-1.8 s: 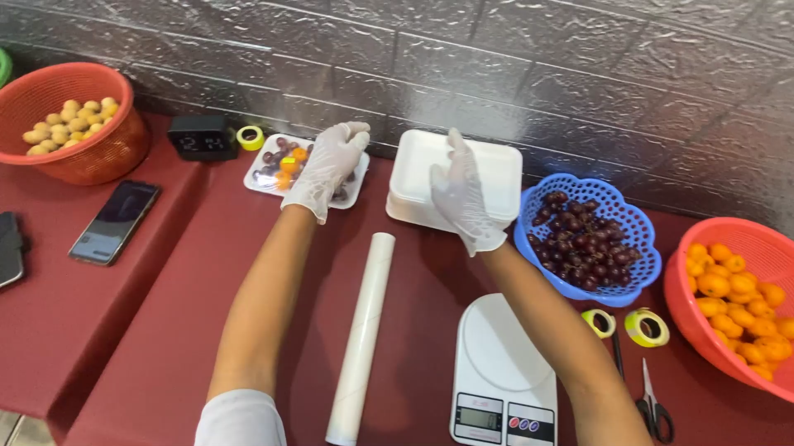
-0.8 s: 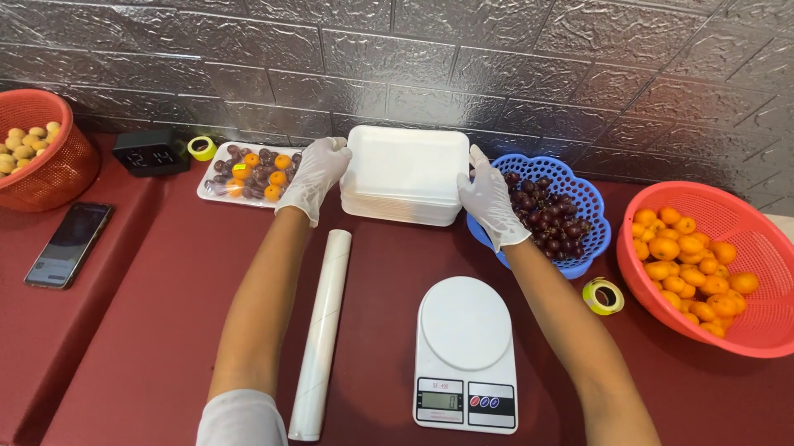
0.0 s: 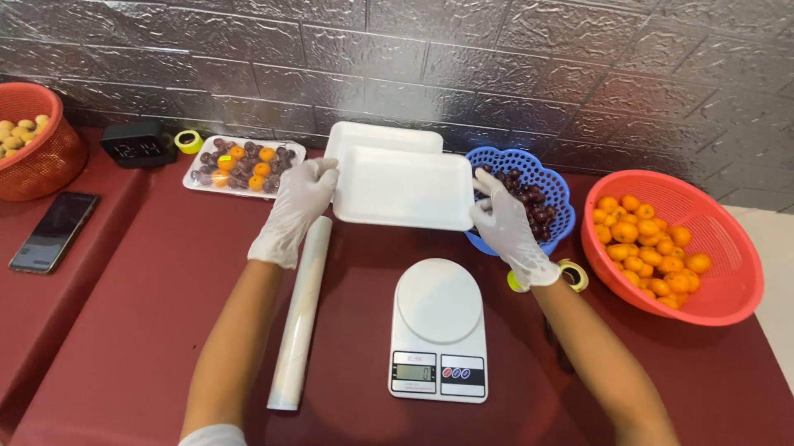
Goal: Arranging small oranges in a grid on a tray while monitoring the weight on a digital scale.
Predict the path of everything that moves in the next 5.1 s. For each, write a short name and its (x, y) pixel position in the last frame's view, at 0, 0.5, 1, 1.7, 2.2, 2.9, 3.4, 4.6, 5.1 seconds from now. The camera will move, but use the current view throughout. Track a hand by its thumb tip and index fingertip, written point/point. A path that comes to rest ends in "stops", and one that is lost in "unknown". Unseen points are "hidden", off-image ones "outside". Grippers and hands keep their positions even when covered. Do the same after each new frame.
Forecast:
white foam tray: (404, 190) (435, 265) (443, 295) stops
left hand: (334, 172)/(339, 167) (362, 260)/(372, 244) (369, 294)/(376, 275) (370, 300)/(375, 280) (376, 298)/(376, 280) (373, 296)/(373, 273) (373, 303)/(370, 270) (371, 307)/(367, 272) (415, 360)/(416, 326)
right hand: (477, 208)/(480, 169) (507, 294)/(512, 249) (509, 325)/(518, 279) (506, 331)/(518, 286) (506, 329)/(518, 286) (509, 329)/(521, 286) (531, 328)/(552, 286) (531, 326)/(554, 285) (502, 386)/(517, 347)

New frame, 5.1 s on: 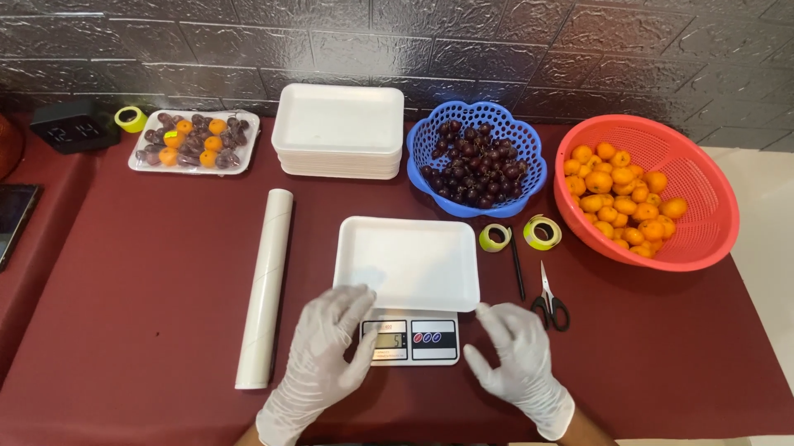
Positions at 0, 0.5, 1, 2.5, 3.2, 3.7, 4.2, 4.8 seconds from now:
left hand: (375, 327)/(371, 294) (371, 346)/(357, 337) (371, 348)/(355, 340) (377, 368)/(360, 339) (377, 366)/(361, 338) (376, 365)/(362, 338) (376, 366)/(360, 338) (358, 333)/(340, 328)
right hand: (469, 345)/(481, 306) (452, 354)/(447, 328) (449, 351)/(437, 337) (445, 349)/(437, 336) (455, 351)/(444, 333) (455, 351)/(443, 333) (455, 352)/(444, 333) (488, 323)/(490, 303)

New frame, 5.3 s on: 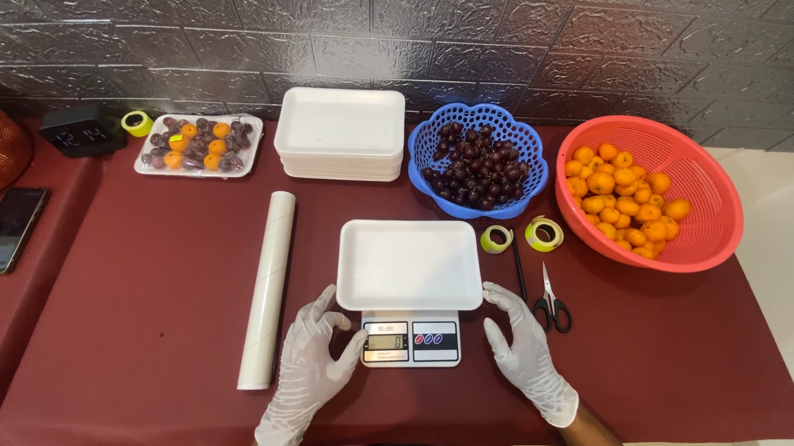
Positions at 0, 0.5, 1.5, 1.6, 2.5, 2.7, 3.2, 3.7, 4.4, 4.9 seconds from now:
left hand: (365, 336)/(347, 333) (359, 334)/(340, 329) (401, 257)/(390, 249) (412, 250)/(400, 242) (468, 186)/(466, 184) (472, 186)/(471, 183) (539, 183)/(541, 179) (571, 190)/(579, 182) (587, 197)/(589, 196) (584, 190)/(600, 168)
right hand: (488, 318)/(485, 294) (490, 317)/(488, 294) (546, 188)/(557, 159) (561, 181)/(573, 152) (582, 174)/(584, 153) (587, 178)/(582, 166) (570, 196)/(571, 178) (562, 195)/(569, 183) (601, 217)/(599, 199) (602, 186)/(609, 177)

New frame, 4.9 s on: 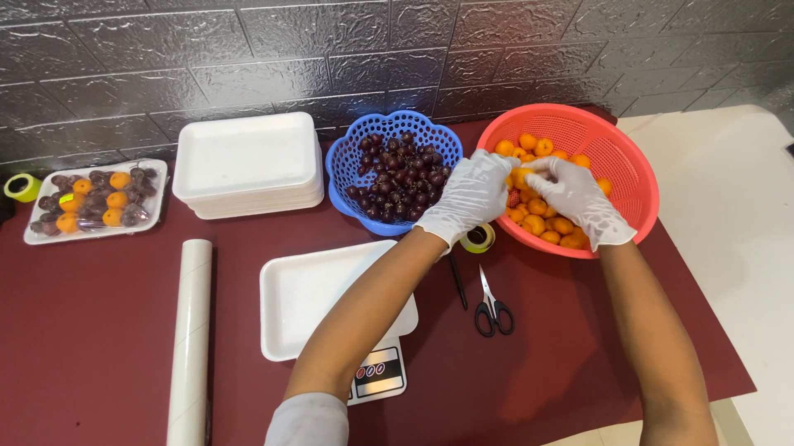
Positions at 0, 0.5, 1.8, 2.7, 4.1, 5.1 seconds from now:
small orange: (524, 177) (480, 173) (301, 284) (289, 335) stops
left hand: (504, 188)/(515, 164) (476, 187)/(477, 158) (309, 301)/(302, 275) (283, 356)/(275, 331) (281, 359)/(278, 323) (281, 357)/(277, 319)
right hand: (520, 181)/(527, 170) (491, 168)/(487, 158) (305, 312)/(294, 279) (289, 361)/(285, 329) (307, 342)/(291, 315) (304, 338)/(292, 310)

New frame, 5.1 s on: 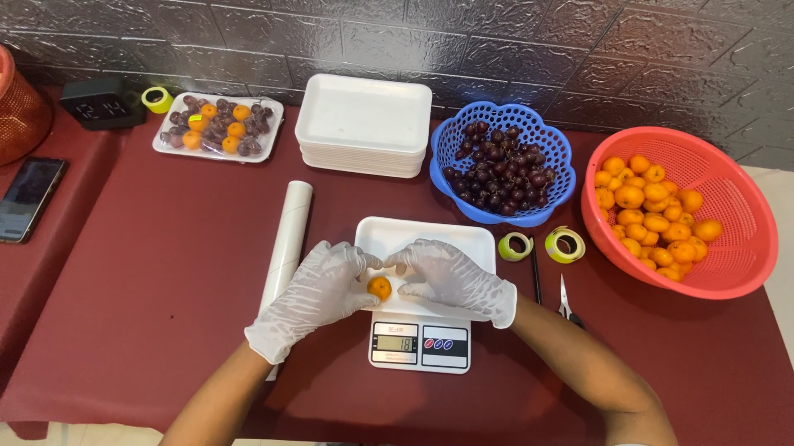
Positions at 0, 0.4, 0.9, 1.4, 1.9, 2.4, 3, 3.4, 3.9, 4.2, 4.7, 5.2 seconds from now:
small orange: hidden hidden hidden hidden hidden hidden (649, 224) (652, 216) (640, 203) (600, 194) (510, 207) (433, 256)
left hand: (369, 306)/(373, 272) (414, 265)/(412, 237) (524, 301)/(523, 268) (585, 301)/(572, 280) (652, 227)/(646, 222) (646, 229)/(634, 225) (645, 225)/(641, 216) (640, 214)/(655, 201) (627, 206)/(639, 190) (589, 202)/(601, 182) (502, 217)/(511, 196) (428, 273)/(429, 247)
right hand: (399, 295)/(391, 267) (431, 274)/(427, 240) (536, 296)/(535, 258) (613, 287)/(616, 255) (667, 222)/(660, 209) (659, 230)/(653, 221) (650, 237)/(654, 217) (652, 231)/(664, 206) (639, 219)/(655, 194) (600, 213)/(616, 185) (513, 225)/(520, 198) (439, 274)/(439, 249)

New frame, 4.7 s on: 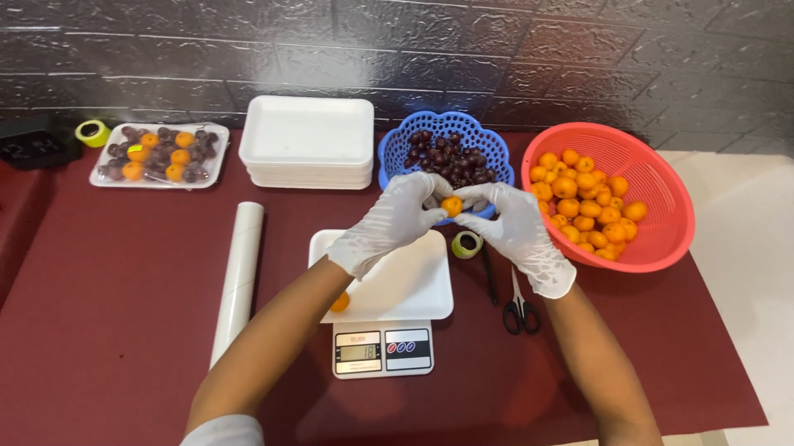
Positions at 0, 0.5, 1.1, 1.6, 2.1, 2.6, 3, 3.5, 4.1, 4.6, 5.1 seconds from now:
small orange: (452, 206) (383, 260) (363, 292) (361, 298) stops
left hand: (445, 216)/(451, 196) (379, 277)/(378, 252) (359, 308)/(362, 274) (354, 311)/(361, 271) (355, 315)/(362, 277) (353, 315)/(360, 277) (354, 316)/(361, 277) (354, 321)/(358, 277) (351, 318)/(357, 273) (350, 319)/(356, 274) (356, 317)/(359, 275)
right hand: (454, 223)/(457, 196) (389, 277)/(387, 253) (369, 304)/(363, 286) (366, 309)/(366, 283) (368, 311)/(365, 285) (367, 312)/(363, 287) (366, 312)/(361, 288) (366, 310)/(361, 286) (368, 308)/(358, 284) (371, 309)/(359, 283) (375, 304)/(364, 281)

